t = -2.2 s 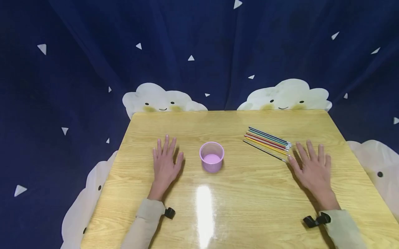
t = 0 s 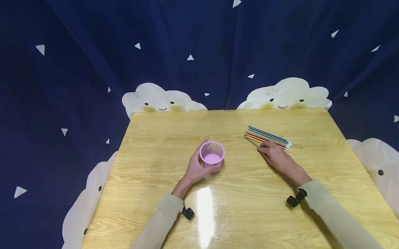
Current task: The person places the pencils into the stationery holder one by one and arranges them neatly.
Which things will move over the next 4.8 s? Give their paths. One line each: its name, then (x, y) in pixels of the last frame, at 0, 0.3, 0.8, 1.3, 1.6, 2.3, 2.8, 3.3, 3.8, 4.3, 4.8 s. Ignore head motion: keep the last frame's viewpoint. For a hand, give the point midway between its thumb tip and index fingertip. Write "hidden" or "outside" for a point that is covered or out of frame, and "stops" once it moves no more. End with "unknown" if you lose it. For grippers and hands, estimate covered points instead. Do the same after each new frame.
black pencil: (262, 149) (262, 150) (263, 151) (264, 151) (263, 151) (263, 151) (260, 149) (256, 146) (251, 143) (244, 140) (236, 133)
right hand: (261, 151) (261, 151) (263, 152) (261, 152) (258, 150) (259, 149) (259, 147) (257, 146) (250, 142) (245, 139) (238, 131)

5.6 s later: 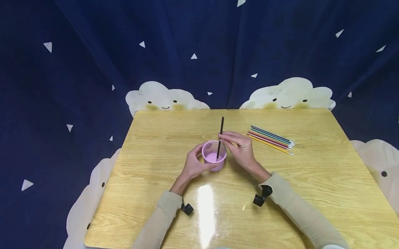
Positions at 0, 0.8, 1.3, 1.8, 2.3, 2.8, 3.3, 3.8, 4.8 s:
black pencil: (220, 139) (213, 144) (210, 145) (207, 146) (207, 144) (207, 145) (212, 143) stops
right hand: (222, 139) (214, 145) (211, 146) (208, 146) (208, 145) (211, 145) (221, 143) (247, 144) (265, 148)

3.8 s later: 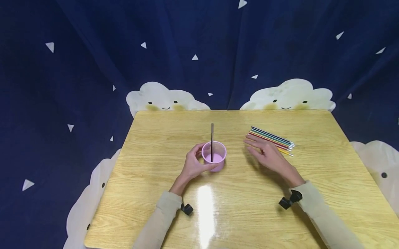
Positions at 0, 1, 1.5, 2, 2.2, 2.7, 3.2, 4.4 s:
right hand: (247, 145) (265, 149) (265, 149) (266, 149) (267, 149) (267, 149) (266, 149) (266, 144)

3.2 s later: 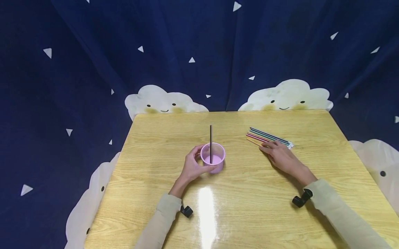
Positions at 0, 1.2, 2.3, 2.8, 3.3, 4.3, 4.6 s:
yellow pencil: (268, 149) (263, 142) (249, 135) (240, 132) (226, 136) (217, 144) (216, 145)
right hand: (265, 150) (264, 145) (248, 139) (239, 136) (227, 140) (218, 148) (217, 148)

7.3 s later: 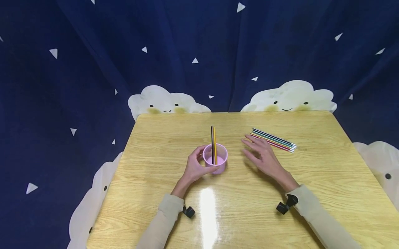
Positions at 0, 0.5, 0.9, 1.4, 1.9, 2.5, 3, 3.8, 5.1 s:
right hand: (245, 147) (259, 149) (265, 149) (264, 149) (264, 150) (264, 148) (265, 148) (264, 148) (263, 145)

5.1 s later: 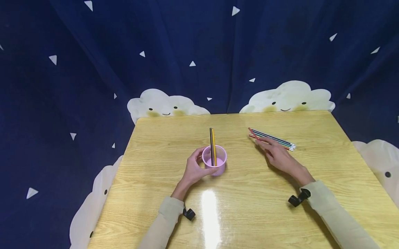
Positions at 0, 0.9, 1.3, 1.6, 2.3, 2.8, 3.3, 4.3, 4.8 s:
red striped pencil: (263, 145) (259, 138) (256, 133) (250, 130) (231, 135) (222, 142) (220, 144) (216, 148) (216, 148)
right hand: (262, 146) (260, 139) (257, 136) (251, 135) (232, 137) (224, 145) (221, 147) (216, 151) (217, 150)

